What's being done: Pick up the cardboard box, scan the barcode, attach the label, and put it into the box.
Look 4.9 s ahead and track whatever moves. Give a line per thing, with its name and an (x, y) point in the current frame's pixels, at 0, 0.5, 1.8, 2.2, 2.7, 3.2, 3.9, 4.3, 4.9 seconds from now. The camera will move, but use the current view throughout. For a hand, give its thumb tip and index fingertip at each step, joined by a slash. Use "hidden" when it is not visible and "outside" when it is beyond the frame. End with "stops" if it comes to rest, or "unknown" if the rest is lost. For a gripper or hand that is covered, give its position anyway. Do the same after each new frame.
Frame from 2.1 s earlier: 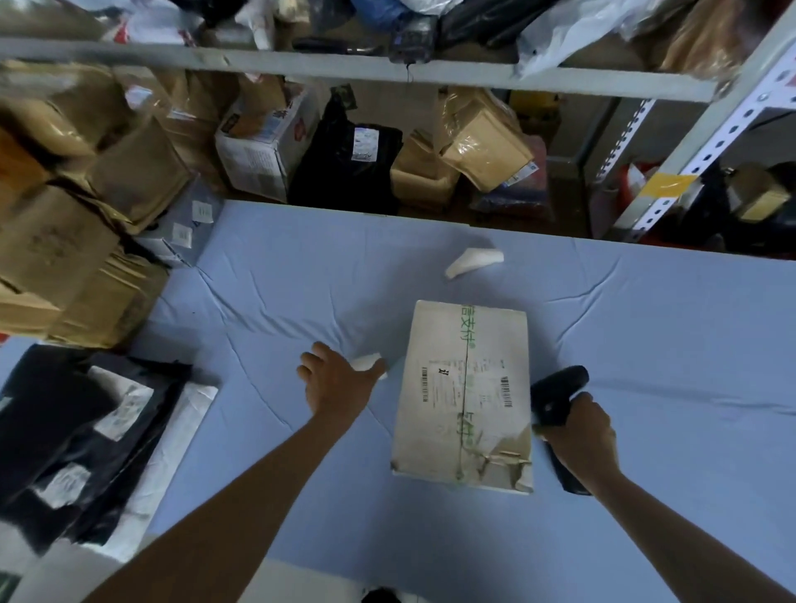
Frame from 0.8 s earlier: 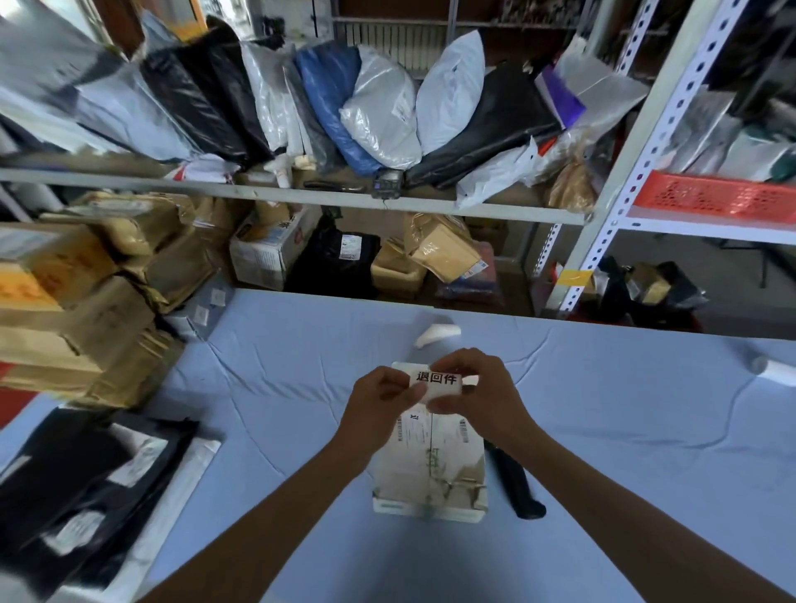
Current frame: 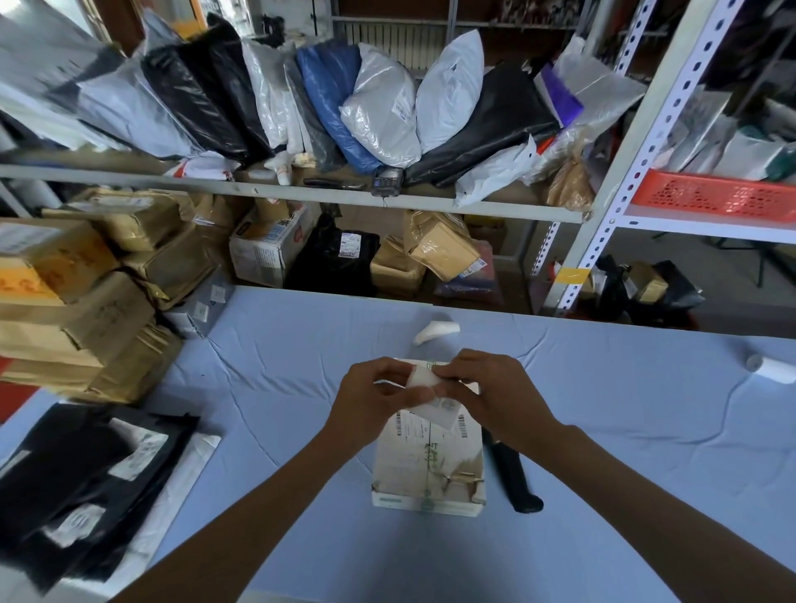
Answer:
white cardboard box with green-printed tape: (429, 441) (429, 441) (429, 441) (429, 441) (429, 441) (429, 441) (436, 423) (549, 368) outside
white label roll: (419, 378) (409, 390) (345, 420) (341, 422) (341, 422) (341, 422) (341, 422) (341, 422) hidden
white return label sticker: (435, 405) (435, 405) (445, 406) (417, 402) (437, 413) (427, 412) (433, 396) (557, 343) outside
left hand: (428, 391)/(420, 373) (429, 401)/(419, 387) (362, 436)/(344, 397) (420, 390)/(425, 398) (427, 411)/(421, 401) (422, 420)/(421, 400) (427, 396)/(394, 395) (547, 343)/(503, 322) outside
right hand: (436, 380)/(429, 372) (440, 375)/(436, 382) (456, 391)/(455, 408) (443, 411)/(433, 405) (452, 417)/(462, 405) (442, 418)/(440, 407) (460, 401)/(492, 395) (592, 361)/(635, 368) outside

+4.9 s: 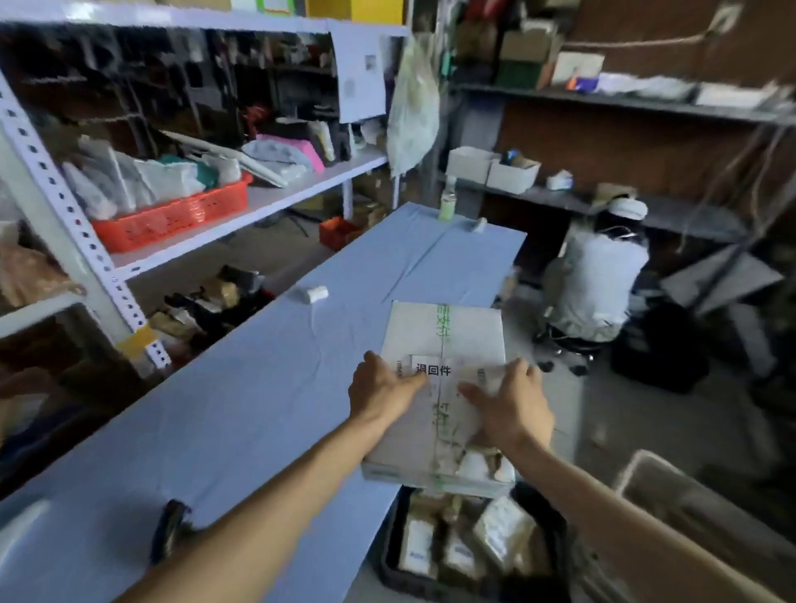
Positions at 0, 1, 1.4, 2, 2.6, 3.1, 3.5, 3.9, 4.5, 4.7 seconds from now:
white cardboard box with green-printed tape: (442, 392) (570, 412) (564, 439) (551, 518) (532, 525) (552, 537) (552, 537) hidden hidden hidden
white return label sticker: (432, 369) (565, 393) (558, 426) (548, 513) (530, 523) (562, 532) (562, 532) hidden hidden hidden
left hand: (427, 370)/(385, 367) (544, 387)/(517, 385) (542, 422)/(522, 419) (539, 512)/(526, 500) (522, 486)/(521, 483) (513, 474)/(508, 468) (491, 415)/(482, 408) (380, 352)/(366, 346) outside unknown
right hand: (464, 378)/(502, 375) (588, 406)/(619, 407) (577, 442)/(604, 442) (564, 533)/(582, 530) (541, 530)/(546, 546) (560, 494)/(573, 505) (541, 423)/(552, 429) (430, 336)/(438, 328) outside unknown

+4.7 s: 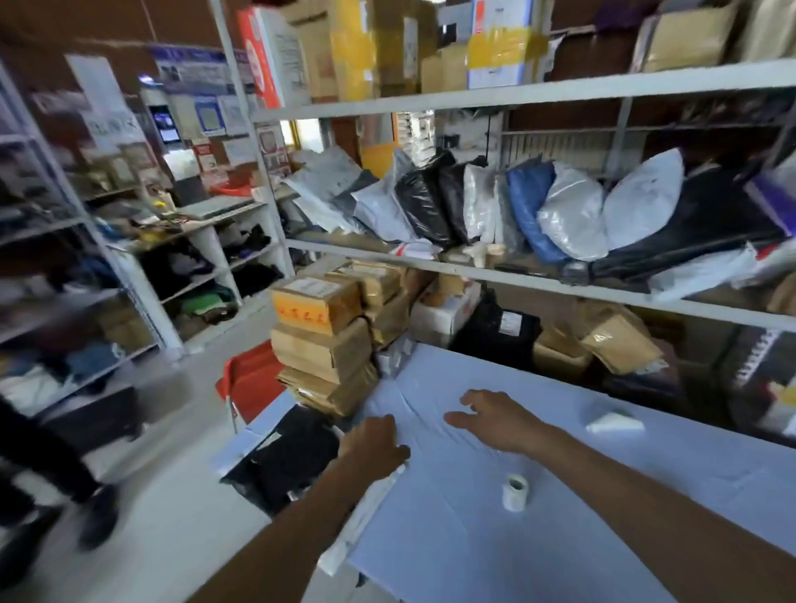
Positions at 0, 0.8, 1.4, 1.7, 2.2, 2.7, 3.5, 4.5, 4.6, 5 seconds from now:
black barcode scanner: (721, 587) (721, 587) (721, 587) (721, 587) (721, 587) (721, 587) (721, 587) (731, 514) (733, 515) (736, 522)
small brown box with orange side: (316, 302) (316, 302) (311, 295) (326, 283) (504, 361) (620, 421) (640, 512) stops
left hand: (410, 447)/(394, 429) (307, 332)/(296, 333) (292, 286)/(276, 296) (308, 279)/(288, 282) (485, 382)/(460, 384) (593, 429)/(579, 411) (626, 526)/(612, 515) (636, 518)/(612, 514) (638, 517)/(617, 517) (636, 517)/(614, 521)
right hand: (441, 413)/(460, 396) (344, 308)/(360, 310) (321, 297)/(332, 305) (346, 295)/(351, 295) (549, 357)/(544, 353) (672, 378)/(654, 373) (731, 546)/(760, 548) (696, 502)/(693, 502) (697, 502)/(694, 505) (704, 511)/(700, 513)

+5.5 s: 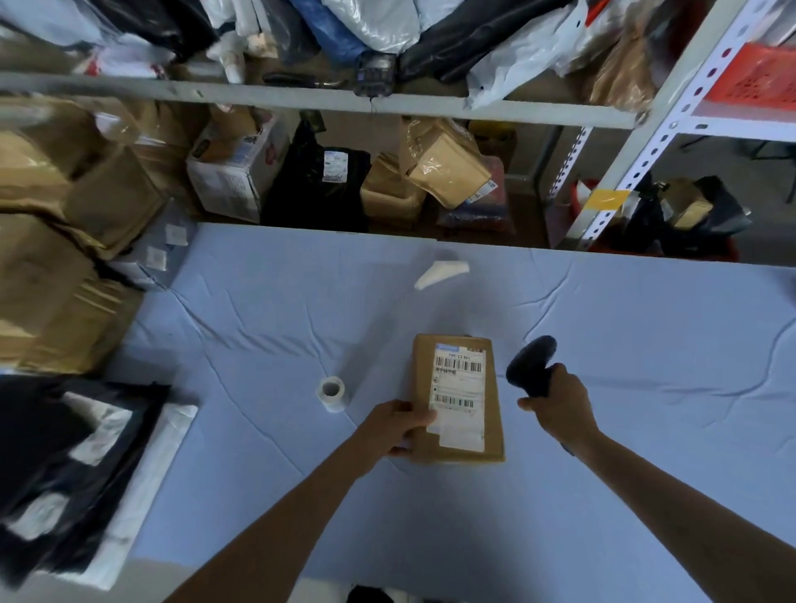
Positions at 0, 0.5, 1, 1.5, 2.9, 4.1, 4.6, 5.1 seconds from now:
white label roll: (332, 394) (332, 394) (428, 348) (447, 352) (414, 403) (351, 410) stops
black barcode scanner: (539, 379) (537, 396) (543, 409) stops
white return label sticker: hidden hidden hidden (469, 348) (484, 354) (471, 387) (463, 419) (462, 418)
left hand: (440, 412)/(433, 414) (349, 385)/(327, 381) (430, 379)/(421, 333) (464, 388)/(452, 328) (415, 422)/(409, 395) (455, 375)/(455, 369) (451, 407)/(445, 398) (461, 407)/(420, 392)
right hand: (521, 401)/(544, 382) (523, 423)/(552, 389) (440, 360)/(442, 331) (455, 377)/(474, 345) (498, 334)/(499, 362) (487, 371)/(497, 356) (481, 410)/(488, 394) (472, 414)/(491, 399)

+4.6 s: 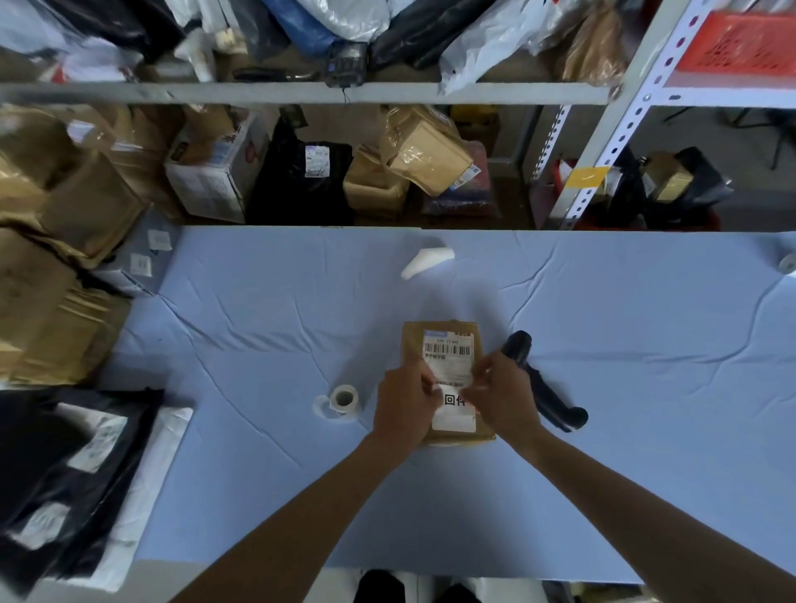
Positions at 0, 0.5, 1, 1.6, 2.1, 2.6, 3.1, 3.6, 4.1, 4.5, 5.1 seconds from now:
small brown box with orange side: (446, 382) (449, 381) (619, 318) outside outside outside outside outside outside outside hidden
white return label sticker: (453, 400) (453, 400) (596, 339) outside outside outside outside outside hidden hidden hidden
left hand: (440, 390)/(434, 382) (450, 390)/(410, 378) (600, 315)/(544, 290) outside outside outside outside outside outside outside (345, 346)/(318, 303)
right hand: (470, 391)/(475, 375) (462, 396)/(480, 380) (621, 329)/(652, 317) outside outside outside outside outside outside outside (391, 324)/(407, 297)

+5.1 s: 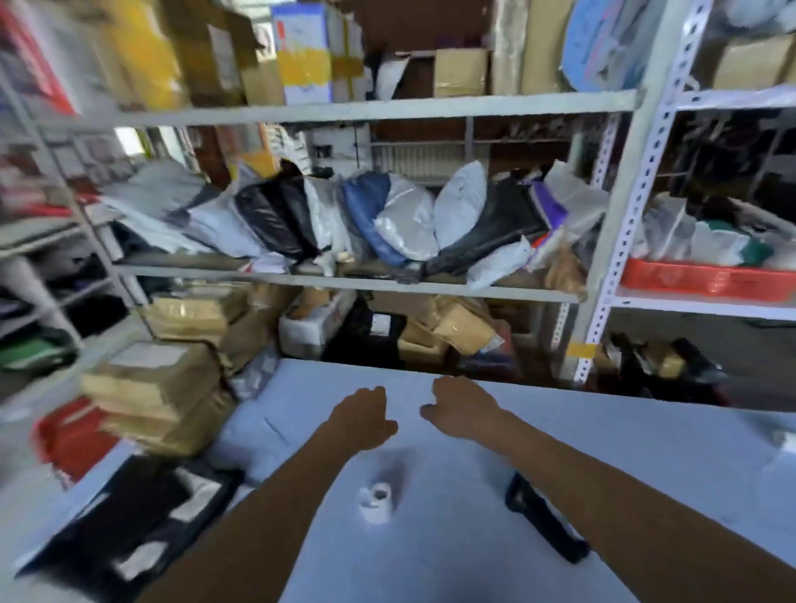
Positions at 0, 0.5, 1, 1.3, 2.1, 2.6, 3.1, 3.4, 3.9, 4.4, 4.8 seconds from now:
black barcode scanner: (544, 517) (544, 517) (544, 517) (544, 517) (544, 517) (544, 517) (544, 517) (544, 517) (544, 517) (531, 505) (538, 451)
worn brown cardboard box with white shipping label: (149, 377) (149, 377) (149, 377) (149, 377) (153, 369) (238, 371) (363, 369) (397, 393) (441, 439) (450, 475) (460, 458)
left hand: (394, 419)/(381, 395) (196, 423)/(191, 407) (180, 369)/(172, 366) (148, 362)/(141, 368) (119, 369)/(86, 368) (203, 360)/(170, 346) (354, 363)/(348, 379) (379, 383)/(377, 386) (430, 419)/(422, 429) (435, 460)/(429, 464) (455, 440)/(442, 442)
right hand: (420, 401)/(431, 394) (235, 394)/(252, 396) (221, 356)/(234, 355) (186, 364)/(197, 361) (158, 375)/(168, 376) (246, 399)/(259, 401) (377, 408)/(393, 405) (427, 382)/(445, 369) (512, 473)/(505, 464) (523, 521)/(540, 498) (514, 441)/(518, 445)

